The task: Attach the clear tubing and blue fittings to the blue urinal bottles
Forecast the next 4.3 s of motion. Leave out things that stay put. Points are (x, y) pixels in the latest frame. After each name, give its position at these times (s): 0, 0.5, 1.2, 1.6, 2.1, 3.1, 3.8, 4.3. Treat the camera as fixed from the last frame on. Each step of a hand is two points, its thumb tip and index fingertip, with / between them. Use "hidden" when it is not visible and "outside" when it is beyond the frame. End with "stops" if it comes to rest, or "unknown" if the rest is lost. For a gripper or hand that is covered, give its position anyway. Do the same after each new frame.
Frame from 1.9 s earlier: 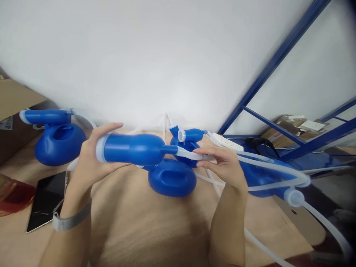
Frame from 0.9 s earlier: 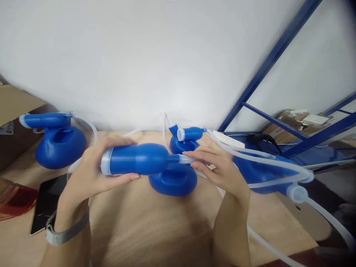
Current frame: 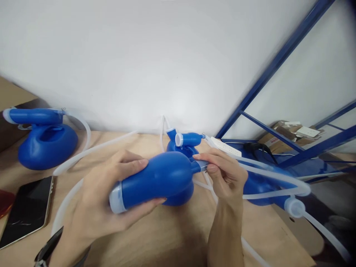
blue funnel fitting: (156, 179) (158, 175) (134, 155) (133, 155) (129, 161) (143, 155) (146, 188) (163, 173)
blue urinal bottle: (180, 194) (180, 194) (180, 194) (180, 194) (180, 194) (180, 194) (180, 194) (177, 203)
clear tubing: (202, 165) (202, 164) hidden hidden hidden hidden (213, 191) (250, 246)
left hand: (157, 190)/(152, 161) (150, 184)/(148, 162) (133, 163)/(116, 138) (132, 161)/(117, 138) (133, 170)/(118, 144) (140, 162)/(130, 141) (149, 175)/(136, 170) (165, 172)/(151, 164)
right hand: (206, 164)/(193, 156) (197, 162)/(187, 154) (205, 141)/(193, 136) (205, 146)/(184, 146) (183, 148)/(175, 155) (181, 147)/(174, 159) (205, 188)/(208, 172) (168, 186)/(174, 170)

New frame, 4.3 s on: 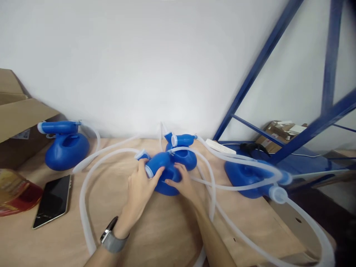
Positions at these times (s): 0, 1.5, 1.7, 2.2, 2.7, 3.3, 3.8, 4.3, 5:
blue funnel fitting: (159, 163) (102, 129) stops
blue urinal bottle: (167, 182) (109, 150) stops
clear tubing: (213, 200) (123, 220) stops
blue urinal bottle: (184, 158) (176, 161) (177, 171) (178, 178) (177, 173) stops
blue funnel fitting: (185, 140) (182, 146) (184, 155) (181, 161) (160, 161) (165, 157) (165, 158) (180, 151) (172, 168)
clear tubing: (261, 251) (261, 251) (272, 266) outside (215, 249) (207, 239) (211, 238) (217, 233) (223, 235)
translucent white cap: (174, 141) (170, 144) (171, 153) (168, 163) (141, 158) (144, 155) (129, 153) hidden hidden
white ring: hidden hidden hidden hidden hidden hidden (151, 156) (168, 148) (148, 175)
left hand: (161, 165)/(150, 160) (136, 156)/(128, 144) (160, 159)/(156, 145) (174, 167)/(175, 152) (142, 166)/(155, 151) (155, 154)/(151, 139) (137, 141)/(141, 150) unknown
right hand: (166, 180)/(171, 167) (183, 154)/(184, 150) (184, 164)/(184, 158) (183, 166)/(186, 159) (156, 170)/(166, 140) (155, 162)/(162, 146) (158, 164)/(163, 146) (174, 156)/(176, 145) (168, 177)/(167, 159)

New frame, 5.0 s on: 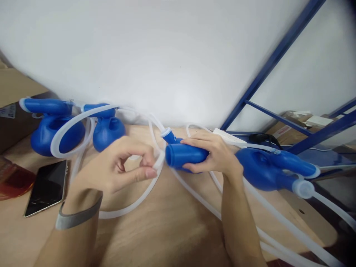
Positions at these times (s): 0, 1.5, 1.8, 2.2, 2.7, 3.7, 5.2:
blue funnel fitting: (187, 155) hidden hidden (192, 132) (192, 135) (192, 138) (161, 137)
clear tubing: (275, 245) hidden (281, 234) (268, 230) (279, 236) (284, 241) (204, 196)
white ring: (159, 161) hidden hidden (132, 160) stops
white ring: (166, 132) (166, 132) (166, 132) (166, 132) (167, 144) (163, 152) (146, 173)
left hand: (160, 164)/(147, 173) (168, 118)/(169, 127) (146, 111)/(152, 120) (155, 119)/(153, 122) (172, 142)/(159, 149) (175, 150)/(160, 154) (157, 135)/(144, 118)

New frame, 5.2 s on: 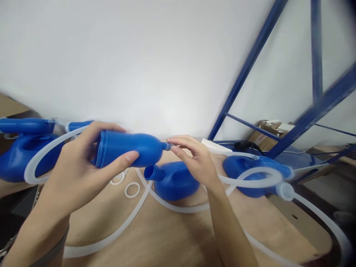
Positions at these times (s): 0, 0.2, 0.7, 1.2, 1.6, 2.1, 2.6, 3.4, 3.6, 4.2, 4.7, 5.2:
blue funnel fitting: (131, 150) (128, 164) (114, 148) (131, 159) (134, 157) (85, 157) (74, 192) (61, 203) stops
clear tubing: (189, 210) (183, 216) (183, 225) (191, 229) (195, 224) (187, 216) (193, 226) stops
white ring: (117, 177) (117, 177) (117, 177) (117, 177) (117, 177) (117, 177) (117, 177) (121, 168) (136, 169) (153, 165) (154, 169) (148, 168)
left hand: (136, 148)/(124, 133) (141, 170)/(128, 139) (105, 124)/(104, 141) (131, 137)/(128, 135) (131, 131)/(128, 134) (93, 146)/(86, 144) (104, 180)/(104, 169) (125, 173)/(120, 173) (144, 166)/(136, 162) (152, 153)/(158, 161) (163, 171)/(165, 162) (132, 164)/(130, 154)
right hand: (172, 147)/(165, 142) (170, 146)/(166, 141) (173, 148)/(169, 148) (162, 161)/(159, 144) (155, 159)/(168, 165) (180, 143)/(183, 138) (168, 177)/(164, 162) (167, 177)/(164, 163) (167, 177)/(164, 163) (167, 178)/(173, 170) (166, 179)/(174, 174) (167, 177)/(170, 165)

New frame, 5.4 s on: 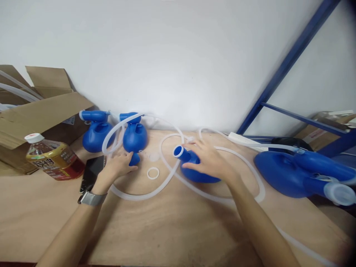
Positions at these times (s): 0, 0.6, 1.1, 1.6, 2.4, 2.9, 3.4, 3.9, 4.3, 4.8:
blue funnel fitting: (129, 159) (133, 168) (139, 174) (143, 169) (148, 169) (148, 169) (147, 167) hidden (230, 144) (218, 140)
translucent white cap: (153, 156) hidden hidden hidden (155, 156) (147, 148) (150, 156) (172, 122) (180, 130) (185, 130)
white ring: (153, 173) (159, 162) (156, 164) (155, 163) hidden hidden hidden hidden hidden hidden
left hand: (136, 163)/(133, 152) (143, 170)/(145, 154) (153, 180)/(150, 157) (151, 176)/(151, 159) (156, 160)/(156, 154) (152, 149)/(149, 142) (149, 160)/(147, 152) (185, 131)/(167, 118) (195, 145)/(189, 113) (194, 142)/(190, 124)
right hand: (180, 167)/(178, 151) (157, 167)/(153, 153) (148, 174)/(146, 156) (146, 174)/(148, 154) (196, 143)/(194, 146) (195, 143)/(194, 147) (196, 143)/(194, 146) (174, 175)/(185, 125) (184, 160)/(198, 124) (184, 158)/(197, 124)

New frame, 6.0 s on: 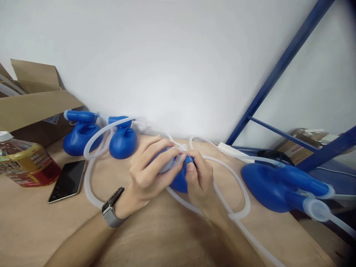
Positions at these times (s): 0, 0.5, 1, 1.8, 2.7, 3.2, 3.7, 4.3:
blue urinal bottle: (181, 184) (181, 184) (181, 184) (213, 182) (209, 185) (202, 181) (204, 176) (196, 185)
blue funnel fitting: (177, 169) (121, 171) (129, 168) (111, 175) stops
clear tubing: (195, 208) (195, 208) (195, 208) (200, 228) (234, 246) (206, 222) (207, 219) (202, 229)
translucent white cap: (167, 161) (121, 155) hidden hidden (115, 162) stops
left hand: (180, 155)/(183, 152) (135, 156)/(127, 159) (136, 152)/(130, 154) (181, 148)/(180, 144) (147, 144)/(151, 139) (173, 167)/(170, 150) (173, 165)/(175, 150) (184, 154)/(179, 156)
right hand: (186, 162)/(175, 159) (184, 155)/(183, 147) (184, 170)/(182, 156) (185, 173)/(182, 162) (186, 171)/(182, 160) (184, 170)/(181, 160) (185, 169)/(180, 158) (192, 153)/(184, 157)

